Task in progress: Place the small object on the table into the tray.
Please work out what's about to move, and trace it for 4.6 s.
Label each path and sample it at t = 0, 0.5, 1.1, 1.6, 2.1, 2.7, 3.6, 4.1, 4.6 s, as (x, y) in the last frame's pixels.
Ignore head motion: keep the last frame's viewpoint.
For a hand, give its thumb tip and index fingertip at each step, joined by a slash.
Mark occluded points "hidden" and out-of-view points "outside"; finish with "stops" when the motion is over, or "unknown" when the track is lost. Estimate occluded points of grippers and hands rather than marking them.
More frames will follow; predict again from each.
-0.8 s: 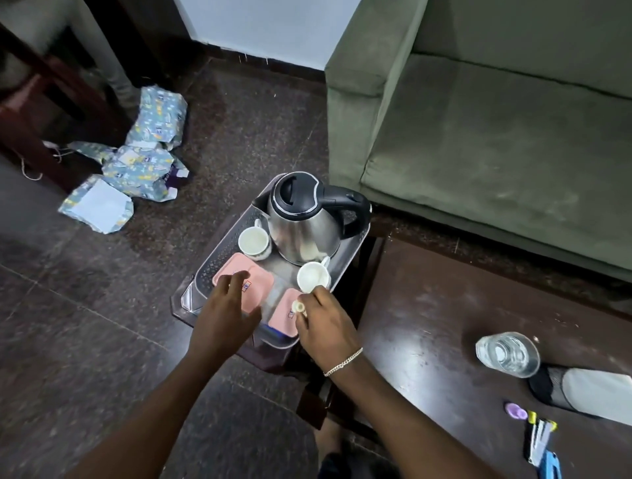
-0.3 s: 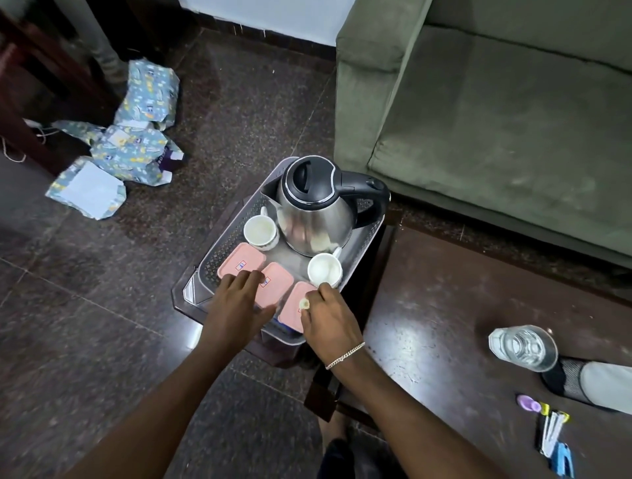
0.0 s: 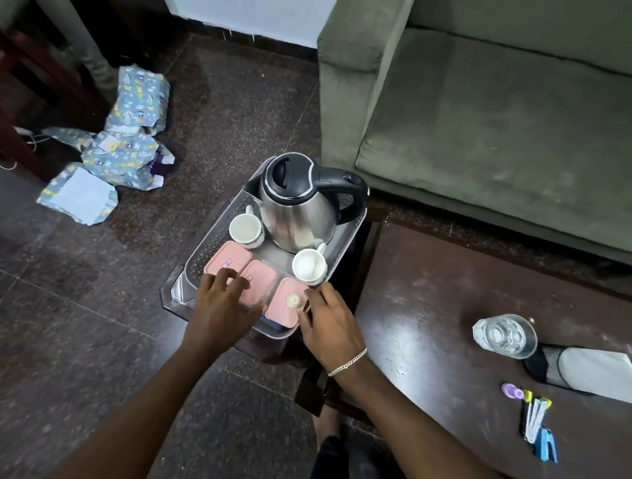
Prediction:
small purple cap-like object: (512, 391) (512, 391) (521, 397) (514, 397) (450, 370) (250, 291) (224, 262) stops
bunch of white tools with yellow tips: (534, 416) (534, 416) (538, 409) (530, 401) (482, 394) (300, 303) (247, 275) (257, 277) (257, 277)
left hand: (258, 307)/(244, 292) (406, 350)/(389, 330) (533, 412)/(531, 386) (523, 403)/(518, 394) (461, 373)/(453, 372) (250, 300)/(254, 289) (220, 273)/(227, 253) (246, 287)/(248, 256) (376, 325)/(381, 283)
right hand: (302, 313)/(305, 296) (449, 366)/(452, 347) (545, 416)/(549, 402) (535, 413)/(536, 402) (478, 393)/(479, 375) (291, 302)/(298, 287) (241, 273)/(254, 266) (258, 277)/(275, 260) (384, 330)/(403, 296)

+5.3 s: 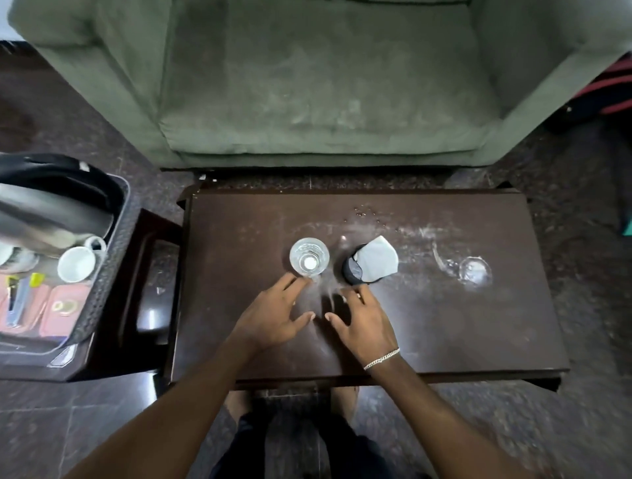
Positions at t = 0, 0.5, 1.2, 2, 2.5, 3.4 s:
small blue stapler: (371, 332) (370, 331) (324, 316) (62, 278) outside outside
left hand: (313, 314)/(312, 282) (351, 339)/(351, 308) (312, 324)/(321, 306) (45, 296)/(32, 274) outside outside
right hand: (328, 315)/(340, 292) (363, 340)/(373, 321) (321, 326)/(323, 299) (62, 286)/(54, 261) outside outside

